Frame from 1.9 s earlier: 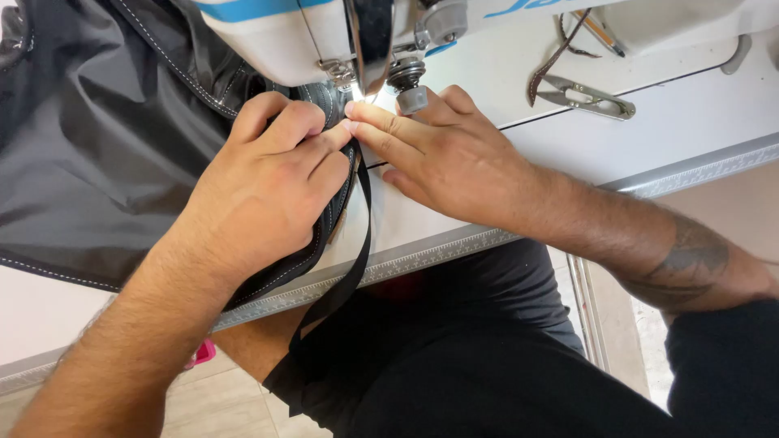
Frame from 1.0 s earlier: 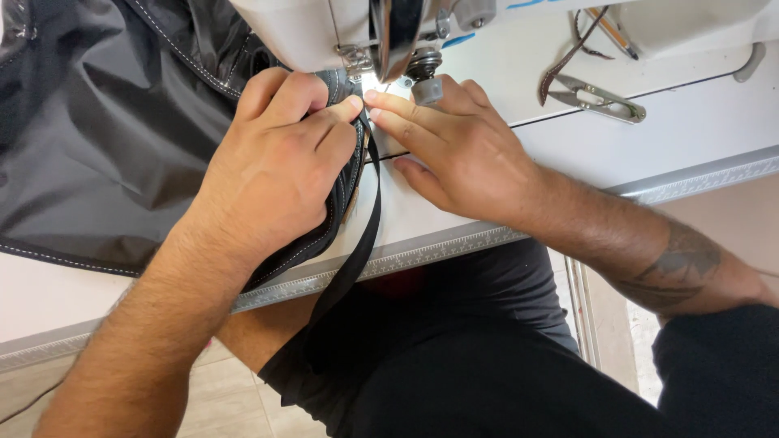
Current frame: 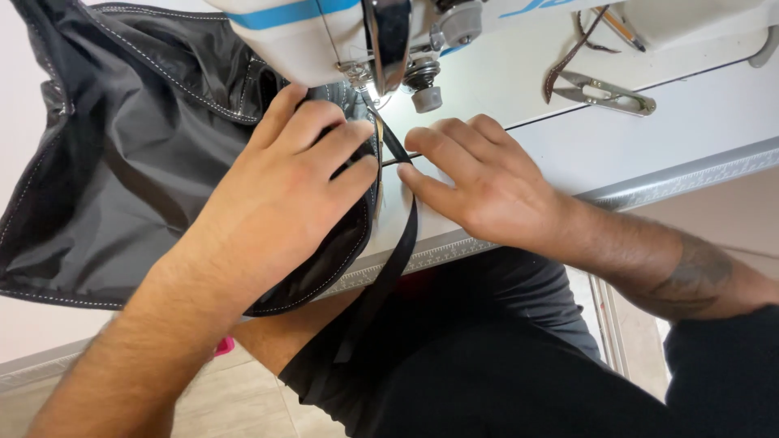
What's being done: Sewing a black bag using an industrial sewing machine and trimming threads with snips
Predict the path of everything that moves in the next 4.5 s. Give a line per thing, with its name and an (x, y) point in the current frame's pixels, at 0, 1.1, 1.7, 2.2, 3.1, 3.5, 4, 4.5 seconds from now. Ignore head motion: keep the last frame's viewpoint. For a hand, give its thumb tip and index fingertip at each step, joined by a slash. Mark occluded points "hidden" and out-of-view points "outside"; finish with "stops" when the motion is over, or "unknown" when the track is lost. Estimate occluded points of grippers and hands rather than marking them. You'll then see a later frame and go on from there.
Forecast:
black bag with white stitching: (170, 158) (193, 162) (193, 166) (193, 163) (186, 162) (189, 161) stops
black binding tape strip: (408, 237) (402, 226) (402, 225) (397, 224) (395, 235) stops
left hand: (354, 174)/(363, 163) (310, 194)/(324, 189) (321, 190)/(347, 175) (308, 192)/(378, 140) (329, 180)/(353, 165) (338, 172)/(350, 166) (348, 174)/(351, 157) (344, 173)/(355, 160)
right hand: (417, 163)/(408, 167) (406, 281)/(391, 277) (406, 289)/(386, 279) (402, 292)/(383, 282) (415, 163)/(392, 154) (418, 150)/(390, 140) (421, 153)/(392, 141) (425, 156)/(391, 139)

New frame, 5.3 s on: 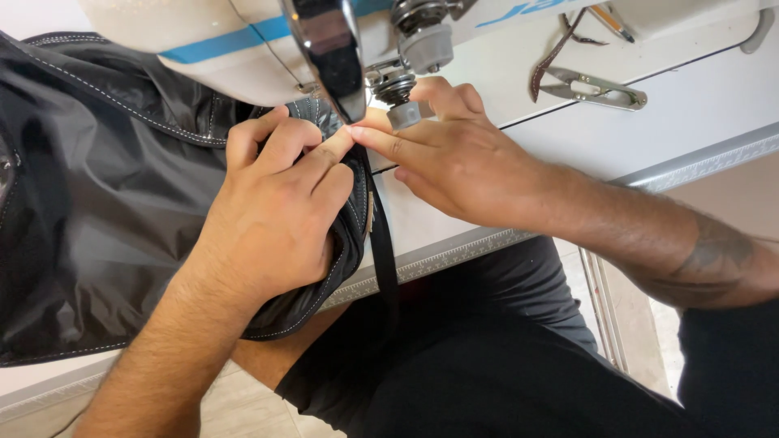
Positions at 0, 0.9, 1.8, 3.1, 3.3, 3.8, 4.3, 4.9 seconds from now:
black bag with white stitching: (146, 195) (143, 196) (141, 191) (137, 180) (134, 180) (138, 165) (138, 183) (150, 188)
black binding tape strip: (383, 255) (382, 252) (381, 252) (369, 246) (367, 247) (372, 251) (376, 251) (376, 259)
left hand: (320, 197)/(327, 185) (321, 197)/(327, 188) (314, 183)/(323, 169) (304, 171)/(316, 156) (302, 167)/(314, 152) (327, 177)/(339, 184) (286, 175)/(311, 196) (308, 190)/(343, 178)
right hand: (405, 167)/(357, 127) (421, 144)/(361, 121) (414, 147)/(356, 114) (393, 142)/(357, 135) (392, 143)/(355, 132) (372, 222)/(377, 218) (388, 293)/(384, 270) (411, 232)/(395, 212)

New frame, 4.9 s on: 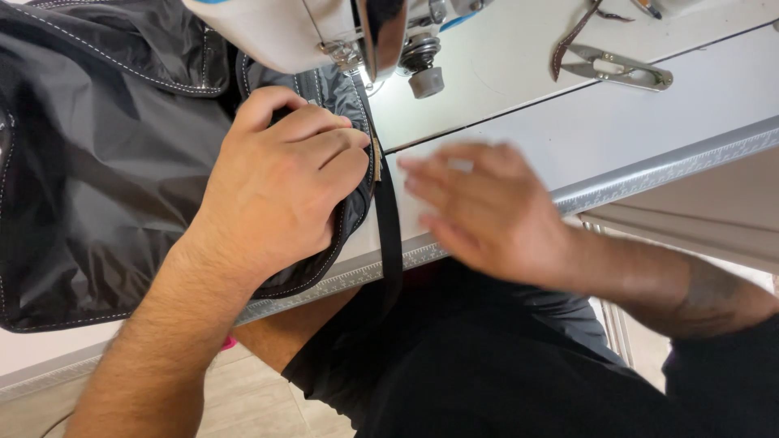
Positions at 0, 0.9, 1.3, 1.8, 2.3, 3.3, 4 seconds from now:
black binding tape strip: (389, 237) (390, 240) (386, 233) (385, 232) (381, 217) (376, 234) (368, 238)
left hand: (323, 164)/(358, 154) (323, 155)/(353, 151) (303, 152)/(340, 143) (311, 135)/(340, 124) (286, 154)/(333, 126) (298, 142)/(344, 127) (334, 124)/(366, 129)
right hand: (426, 211)/(410, 189) (400, 147)/(361, 132) (396, 131)/(359, 122) (400, 178)/(377, 174) (381, 274)/(375, 236) (404, 196)/(390, 163) (406, 187)/(378, 157)

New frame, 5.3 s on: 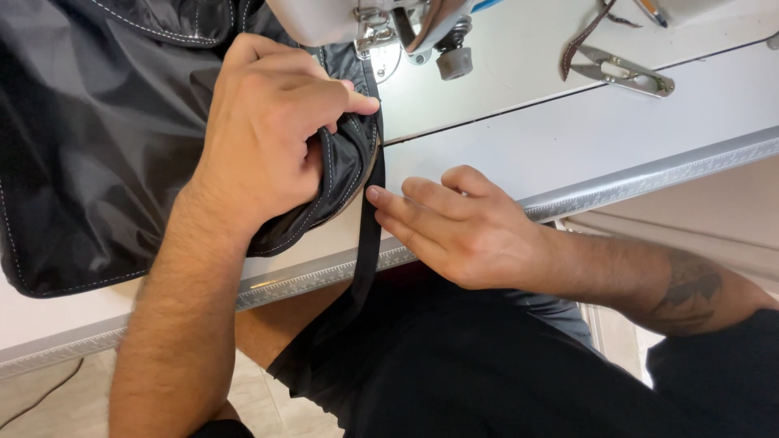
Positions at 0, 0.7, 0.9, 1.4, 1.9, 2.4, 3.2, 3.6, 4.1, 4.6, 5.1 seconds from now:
black bag with white stitching: (164, 124) (169, 119) (171, 117) (176, 115) (170, 119) (168, 114) (174, 95) (179, 99) (179, 103) (174, 107) (186, 100)
black binding tape strip: (369, 237) (358, 238) (360, 239) (362, 233) (368, 231) (374, 223) (379, 233) (377, 234) (376, 238) (376, 226) (372, 230)
left hand: (315, 122)/(367, 114) (308, 130)/(366, 113) (334, 114)/(383, 108) (336, 113)/(380, 107) (315, 121)/(370, 105) (313, 111)/(360, 95) (365, 208)/(374, 171) (377, 145)/(394, 141) (355, 139)/(370, 142) (362, 139)/(366, 147) (365, 135)/(376, 139)
right hand: (401, 225)/(385, 211) (405, 223)/(373, 211) (405, 224)/(376, 211) (422, 172)/(394, 141) (417, 166)/(394, 132) (414, 159)/(390, 119) (397, 210)/(398, 180) (388, 239)/(380, 189) (382, 243)/(374, 199) (414, 159)/(405, 123) (420, 146)/(383, 129)

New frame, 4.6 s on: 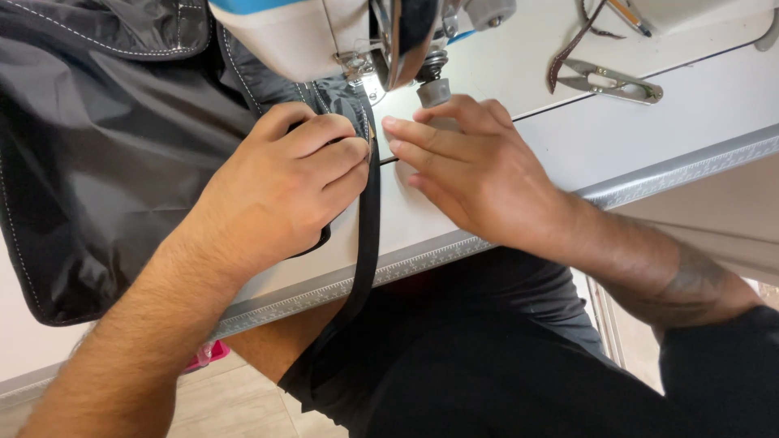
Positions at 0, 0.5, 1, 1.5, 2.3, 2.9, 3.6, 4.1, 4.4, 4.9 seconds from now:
black bag with white stitching: (173, 144) (183, 138) (177, 145) (170, 153) (165, 150) (164, 151) (155, 128) (163, 141) stops
left hand: (350, 162)/(355, 168) (351, 159)/(364, 161) (313, 170)/(354, 144) (307, 173)/(350, 139) (299, 163)/(336, 141) (305, 158)/(336, 121) (360, 162)/(336, 179) (345, 152)/(343, 178) (347, 158)/(344, 177) (311, 153)/(331, 173)
right hand: (404, 175)/(392, 143) (410, 163)/(373, 149) (402, 163)/(380, 154) (398, 176)/(375, 140) (398, 160)/(368, 125) (392, 158)/(366, 117) (372, 283)/(378, 227) (372, 292)/(374, 239) (395, 213)/(390, 178) (407, 149)/(373, 122)

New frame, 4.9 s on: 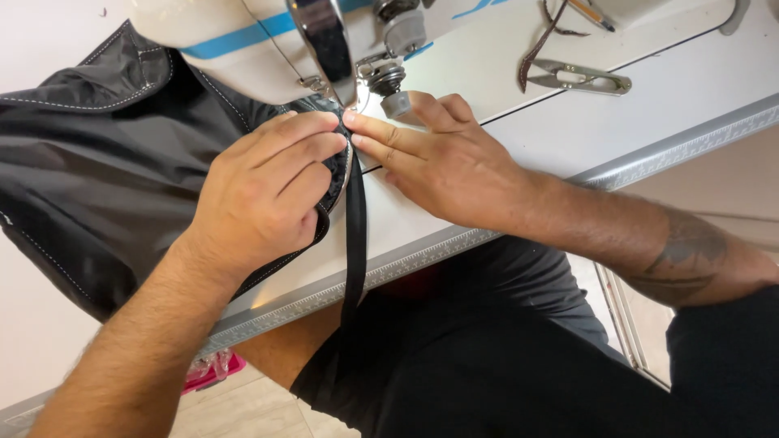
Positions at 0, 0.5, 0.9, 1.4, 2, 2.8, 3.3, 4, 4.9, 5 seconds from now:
black bag with white stitching: (161, 164) (153, 167) (146, 166) (145, 165) (138, 152) (125, 175) (131, 161) (122, 175) stops
black binding tape strip: (357, 249) (354, 252) (353, 248) (352, 248) (347, 263) (344, 271) (343, 269) (345, 260) (350, 255) (349, 254)
left hand: (295, 165)/(315, 182) (279, 179)/(296, 169) (280, 186)/(291, 161) (277, 177)/(294, 146) (323, 195)/(320, 180) (304, 173)/(303, 179) (305, 183)/(308, 195) (285, 184)/(298, 193) (309, 183)/(312, 186) (304, 181)/(308, 188)
right hand: (390, 154)/(354, 133) (379, 151)/(347, 131) (379, 155)/(349, 134) (382, 156)/(346, 126) (366, 190)/(355, 183) (351, 249)/(345, 219) (348, 250)/(344, 225) (352, 252)/(344, 219) (376, 170)/(342, 143) (374, 170)/(340, 143)

